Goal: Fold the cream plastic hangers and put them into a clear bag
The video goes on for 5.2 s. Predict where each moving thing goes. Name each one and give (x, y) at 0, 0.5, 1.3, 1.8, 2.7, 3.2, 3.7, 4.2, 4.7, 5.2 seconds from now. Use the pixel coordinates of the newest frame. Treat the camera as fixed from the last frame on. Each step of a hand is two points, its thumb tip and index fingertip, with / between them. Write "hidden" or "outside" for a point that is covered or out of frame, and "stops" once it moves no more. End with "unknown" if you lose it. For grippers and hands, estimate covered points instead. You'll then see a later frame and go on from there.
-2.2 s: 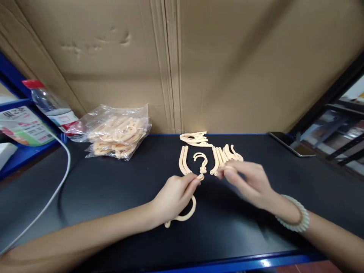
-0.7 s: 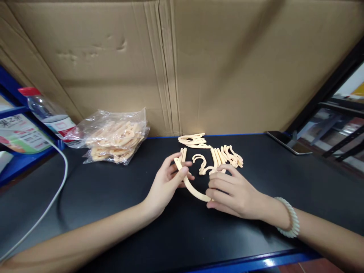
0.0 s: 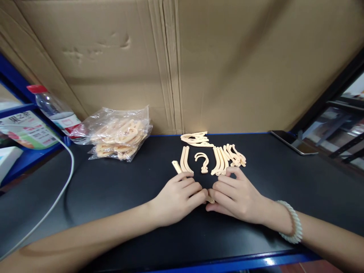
cream plastic hanger arm: (179, 170) (175, 175) (170, 149) (180, 160) stops
cream plastic hanger hook: (219, 174) (218, 177) (216, 177) (209, 157) (206, 160) (203, 157) stops
left hand: (204, 196)/(205, 201) (205, 200)/(202, 202) (179, 167)/(181, 171) (181, 169)/(188, 171) (190, 178)/(196, 175) stops
right hand: (207, 203)/(214, 198) (208, 209)/(214, 201) (212, 183)/(213, 181) (210, 173)/(205, 169) (207, 165)/(206, 160) (234, 147)/(232, 142) (230, 169)/(222, 147) (231, 171)/(223, 152) (230, 167)/(222, 150) (239, 144)/(232, 139)

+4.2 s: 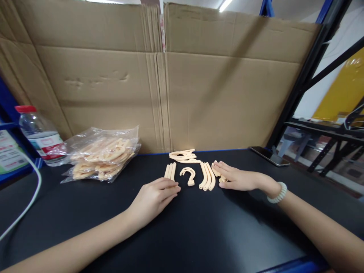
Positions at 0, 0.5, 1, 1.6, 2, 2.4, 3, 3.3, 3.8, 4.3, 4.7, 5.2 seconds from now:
cream folding plastic hanger: (183, 155) (183, 155) (183, 155) (183, 155) (185, 155) (190, 154) (194, 194) (175, 185) (192, 196) (180, 213) (176, 227) (174, 237)
cream hanger extension piece: hidden hidden hidden hidden hidden hidden hidden hidden (220, 163) (218, 183) (218, 194) (222, 242)
left hand: (176, 193)/(181, 191) (177, 193)/(182, 193) (177, 193)/(182, 191) (177, 158)/(177, 150) (182, 157)/(180, 155) (184, 164)/(183, 159) (185, 197)/(186, 203) (173, 185)/(173, 188) (190, 203)/(188, 201) (192, 201)/(195, 203) (195, 205)/(187, 221) (197, 208)/(183, 226)
right hand: (219, 186)/(210, 167) (218, 183)/(209, 165) (222, 158)/(216, 155) (222, 159)/(214, 154) (222, 159)/(215, 157) (215, 160)/(210, 158) (199, 195)/(197, 191) (201, 192)/(201, 195) (206, 179)/(211, 177) (200, 195)/(200, 196) (200, 199)/(198, 207) (204, 219)/(203, 231)

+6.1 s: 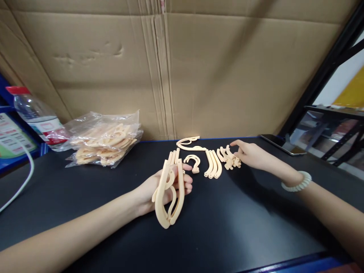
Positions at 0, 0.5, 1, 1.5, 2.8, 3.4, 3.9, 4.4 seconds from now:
cream folding plastic hanger: (166, 196) (179, 197) (184, 199) (185, 189) (183, 186) (183, 187) (187, 192) (186, 188)
cream plastic hanger arm: (181, 192) (188, 179) (193, 179) (209, 195) (201, 159) (206, 164) stops
cream plastic hanger hook: (172, 191) hidden hidden hidden (192, 180) (192, 181) (196, 182) (202, 196)
left hand: (183, 170)/(189, 169) (182, 166)/(193, 165) (190, 177)/(193, 176) (192, 174)/(198, 181) (188, 168)/(192, 183) (189, 168)/(193, 183) (196, 180)/(194, 177) (189, 178)/(191, 169)
right hand: (237, 151)/(231, 146) (193, 218)/(190, 214) (203, 212)/(207, 213) (206, 191)/(206, 193) (204, 172)/(197, 174) (205, 175)/(200, 173) (201, 203)/(195, 204) (202, 187)/(200, 185)

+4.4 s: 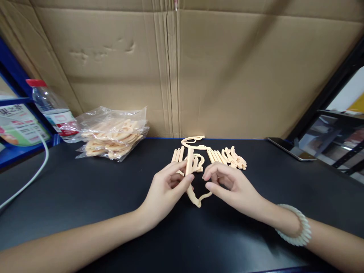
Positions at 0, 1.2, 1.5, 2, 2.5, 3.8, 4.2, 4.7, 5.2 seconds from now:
cream folding plastic hanger: (191, 185) (183, 199) (183, 205) (177, 209) (174, 197) (179, 176) (173, 173) (159, 157) (167, 166)
cream hanger extension piece: hidden (222, 199) (223, 203) (220, 171) (236, 157) hidden hidden hidden hidden
cream plastic hanger hook: (207, 194) (186, 206) (186, 213) (184, 213) (190, 190) (209, 201) (215, 181) (215, 180) (216, 175)
left hand: (195, 176)/(196, 167) (192, 182)/(195, 178) (194, 186)/(190, 192) (192, 177)/(192, 190) (190, 165)/(188, 173) (203, 200)/(196, 203) (197, 208)/(194, 215) (185, 184)/(186, 193) (159, 167)/(168, 175)
right hand: (207, 186)/(205, 183) (205, 181)/(202, 190) (204, 186)/(209, 202) (219, 173)/(220, 186) (238, 155)/(229, 160) (207, 203)/(213, 205) (204, 216)/(213, 216) (213, 187)/(213, 191) (212, 179)/(209, 181)

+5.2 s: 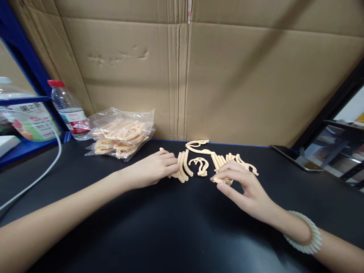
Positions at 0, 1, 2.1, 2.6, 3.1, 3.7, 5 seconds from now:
cream folding plastic hanger: (172, 168) (177, 169) (178, 156) stops
cream folding plastic hanger: (197, 146) (197, 146) (197, 146) (197, 146) (197, 146) (195, 147) (207, 181)
left hand: (165, 168)/(172, 177) (190, 181)/(190, 171) (185, 177)/(189, 172) (185, 176)/(191, 172) (184, 177)/(190, 173) (185, 177)/(190, 176) (198, 187)/(195, 187)
right hand: (218, 183)/(214, 185) (216, 177)/(212, 176) unknown

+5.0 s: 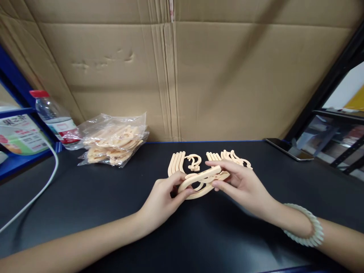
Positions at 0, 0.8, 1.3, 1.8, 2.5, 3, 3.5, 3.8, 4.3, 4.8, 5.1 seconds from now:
cream folding plastic hanger: (202, 182) (196, 193) (179, 212) (178, 221) (171, 198) (179, 197) (184, 200) (187, 192) (187, 188) (184, 183) (184, 184)
cream hanger extension piece: hidden (220, 154) (225, 179) (235, 212) (241, 142) (241, 158) hidden hidden hidden hidden hidden
cream plastic hanger arm: hidden hidden hidden hidden (184, 195) (193, 193) (197, 187) (206, 206) (225, 179) (220, 165) (205, 164)
left hand: (193, 189)/(191, 188) (195, 192)/(204, 188) (202, 193)/(201, 201) (201, 199)/(194, 212) (189, 170)/(196, 178) (189, 173)/(196, 169) (183, 160)/(199, 172) (193, 176)/(196, 182) (193, 172)/(191, 186) (187, 167)/(187, 181) (187, 167)/(188, 182)
right hand: (212, 182)/(206, 168) (213, 171)/(216, 169) (207, 187)/(206, 188) (214, 200)/(204, 205) (239, 153)/(234, 146) (236, 155)/(234, 153) (198, 216)/(199, 211) (204, 202)/(209, 207) (213, 195)/(212, 205) (216, 174)/(210, 174) (212, 174)/(205, 175)

